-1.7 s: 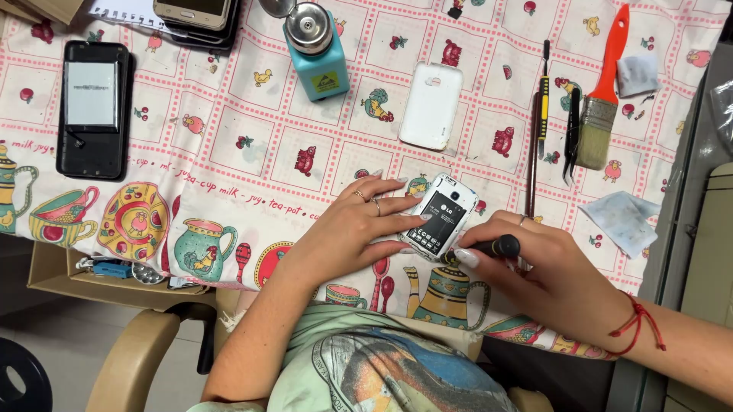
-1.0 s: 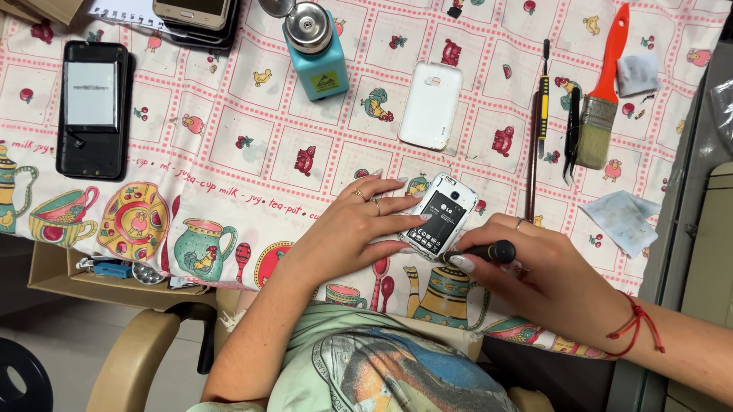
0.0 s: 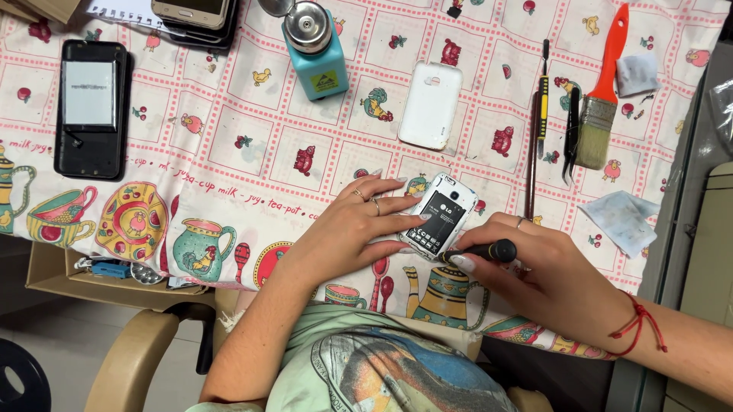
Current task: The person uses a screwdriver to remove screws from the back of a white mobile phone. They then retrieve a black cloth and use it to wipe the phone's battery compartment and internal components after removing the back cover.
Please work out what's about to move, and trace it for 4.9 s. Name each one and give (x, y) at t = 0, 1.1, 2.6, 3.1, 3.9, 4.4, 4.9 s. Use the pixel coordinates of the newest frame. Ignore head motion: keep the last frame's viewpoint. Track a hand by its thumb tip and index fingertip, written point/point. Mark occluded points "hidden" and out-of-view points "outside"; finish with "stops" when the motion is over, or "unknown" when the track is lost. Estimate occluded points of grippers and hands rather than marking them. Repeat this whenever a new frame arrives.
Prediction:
white LG phone with exposed battery: (440, 217) (439, 217) (438, 216) (438, 217) (413, 250) (416, 245) (414, 241)
black and yellow screwdriver: (483, 252) (518, 156) (515, 184) (516, 202) (519, 199) (523, 193) (507, 196)
left hand: (406, 248)/(425, 221) (406, 247)/(423, 220) (408, 249)/(423, 221) (407, 248)/(422, 221) (390, 285)/(392, 263) (417, 291)/(418, 234) (415, 286)/(413, 232)
right hand: (468, 264)/(458, 252) (525, 161)/(516, 150) (524, 203)/(507, 177) (529, 227)/(515, 196) (530, 215)/(519, 189) (532, 213)/(520, 186) (521, 218)/(505, 188)

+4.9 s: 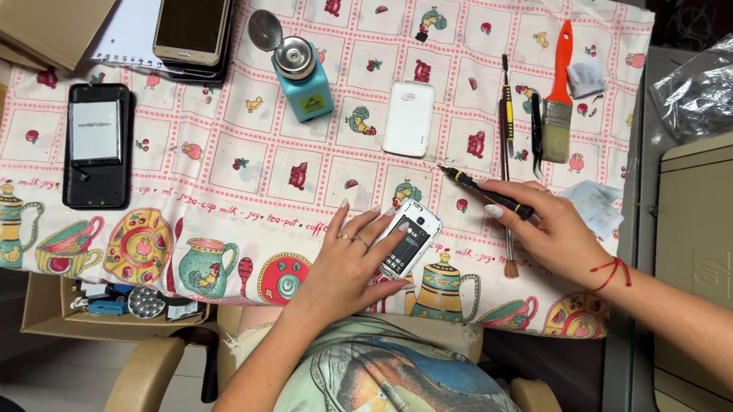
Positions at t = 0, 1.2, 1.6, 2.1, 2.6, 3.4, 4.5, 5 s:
white LG phone with exposed battery: (405, 240) (413, 237) (428, 241) (431, 247) (433, 261) stops
black and yellow screwdriver: (486, 192) (506, 209) (490, 249) (480, 266) (473, 293) (472, 299) (461, 295) (465, 295)
left hand: (410, 282)/(403, 232) (415, 281)/(406, 220) (422, 276)/(431, 220) (416, 277)/(433, 226) (423, 287)/(447, 252) (420, 287)/(444, 252) stops
right hand: (500, 211)/(483, 186) (507, 218)/(499, 202) (495, 256)/(479, 240) (481, 275)/(462, 260) (466, 315)/(447, 285) (487, 305)/(443, 282) (485, 314)/(447, 304) (477, 304)/(483, 318)

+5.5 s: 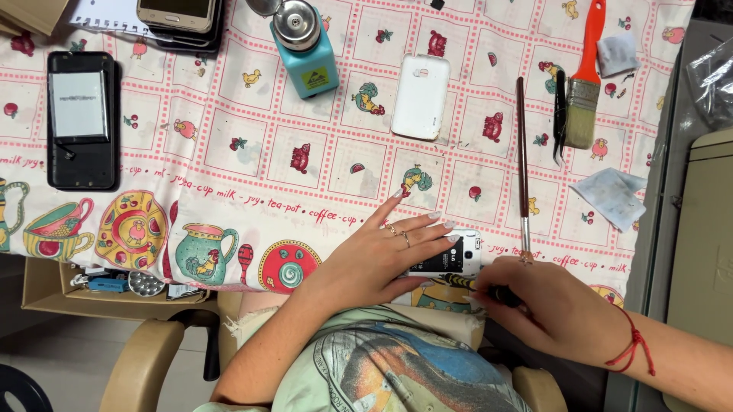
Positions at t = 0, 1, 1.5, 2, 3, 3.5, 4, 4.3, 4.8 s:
right hand: (484, 300)/(477, 294) (475, 303)/(493, 312) (483, 312)/(477, 307) (495, 315)/(459, 291) (488, 307)/(469, 267) (501, 293)/(478, 272) (504, 291)/(486, 274) (517, 289)/(496, 270) (515, 289)/(497, 276)

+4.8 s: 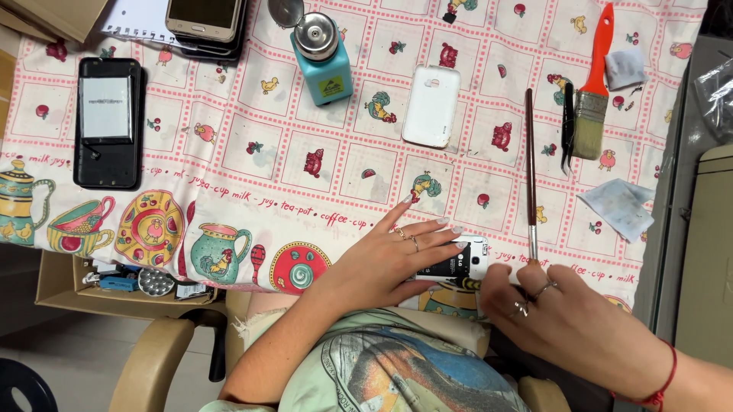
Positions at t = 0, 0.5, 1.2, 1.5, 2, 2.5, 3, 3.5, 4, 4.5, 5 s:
left hand: (437, 284)/(460, 251) (436, 285)/(458, 257) (434, 285)/(456, 259) (435, 285)/(456, 259) (435, 278)/(451, 247) (436, 276)/(448, 240) stops
right hand: (522, 296)/(504, 283) (529, 293)/(501, 282) (511, 303)/(498, 289) (520, 306)/(482, 295) (506, 294)/(492, 281) (496, 313)/(508, 277) (511, 301)/(476, 298) (499, 304)/(484, 300) (501, 312)/(481, 305) stops

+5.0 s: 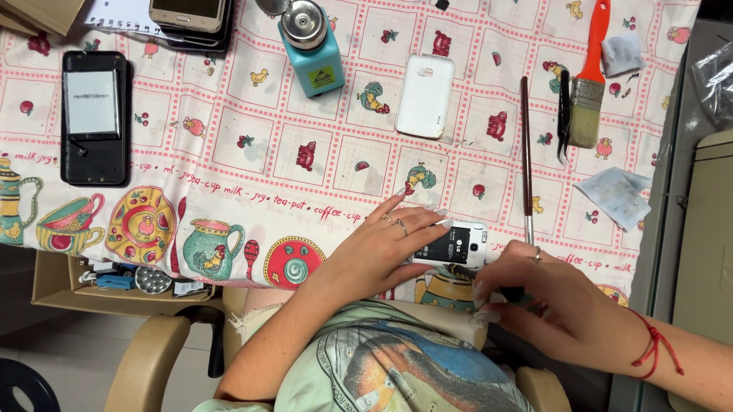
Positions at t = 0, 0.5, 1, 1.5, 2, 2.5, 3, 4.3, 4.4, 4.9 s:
white LG phone with exposed battery: (447, 244) (447, 243) (447, 244) (447, 242) (444, 239) (443, 235) (443, 233) (409, 203) stops
black and yellow screwdriver: (486, 282) (479, 279) (480, 280) (483, 276) (485, 269) (512, 243) (518, 162) (514, 162) (516, 158) (519, 167)
left hand: (433, 268)/(445, 231) (433, 268)/(445, 230) (434, 268)/(445, 230) (435, 267)/(446, 230) (435, 264)/(443, 224) (433, 261)/(441, 220) (436, 261)/(440, 218) (428, 235)/(395, 168) (430, 241)/(398, 165) (390, 249)/(409, 165)
right hand: (496, 304)/(479, 295) (502, 294)/(465, 281) (490, 305)/(506, 290) (497, 291)/(474, 286) (508, 284)/(478, 274) (524, 260)/(509, 248) (546, 191)/(527, 178) (541, 185)/(528, 158) (543, 175)/(533, 154) (558, 177)/(545, 167)

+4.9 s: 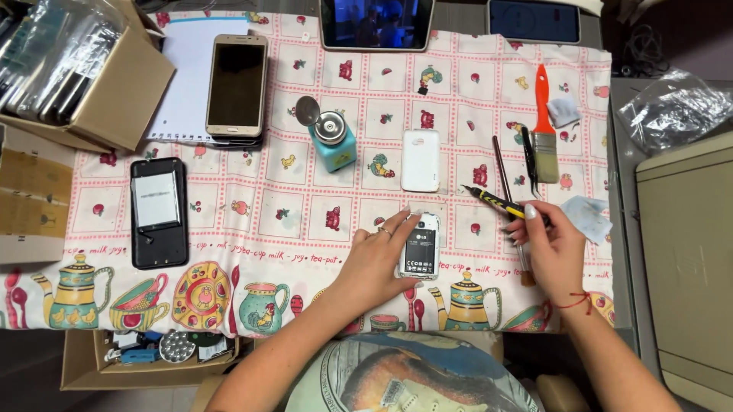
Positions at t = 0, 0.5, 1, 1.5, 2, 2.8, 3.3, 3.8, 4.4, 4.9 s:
black and yellow screwdriver: (503, 206) (495, 211) (499, 207) (501, 201) (492, 217) stops
left hand: (412, 286)/(418, 217) (421, 286)/(416, 222) (420, 286)/(418, 222) (418, 285)/(415, 223) (376, 297)/(373, 264) (256, 292)/(245, 273) (258, 288)/(243, 266) (251, 288)/(242, 270) (246, 289)/(234, 271) (255, 362)/(243, 339)
right hand: (533, 212)/(522, 205) (515, 222)/(507, 211) (519, 218)/(511, 206) (516, 235)/(507, 220) (506, 285)/(505, 274) (509, 281)/(511, 282) (502, 277)/(511, 275) (509, 278)/(513, 281) (391, 193)/(392, 179) (361, 188)/(371, 154)

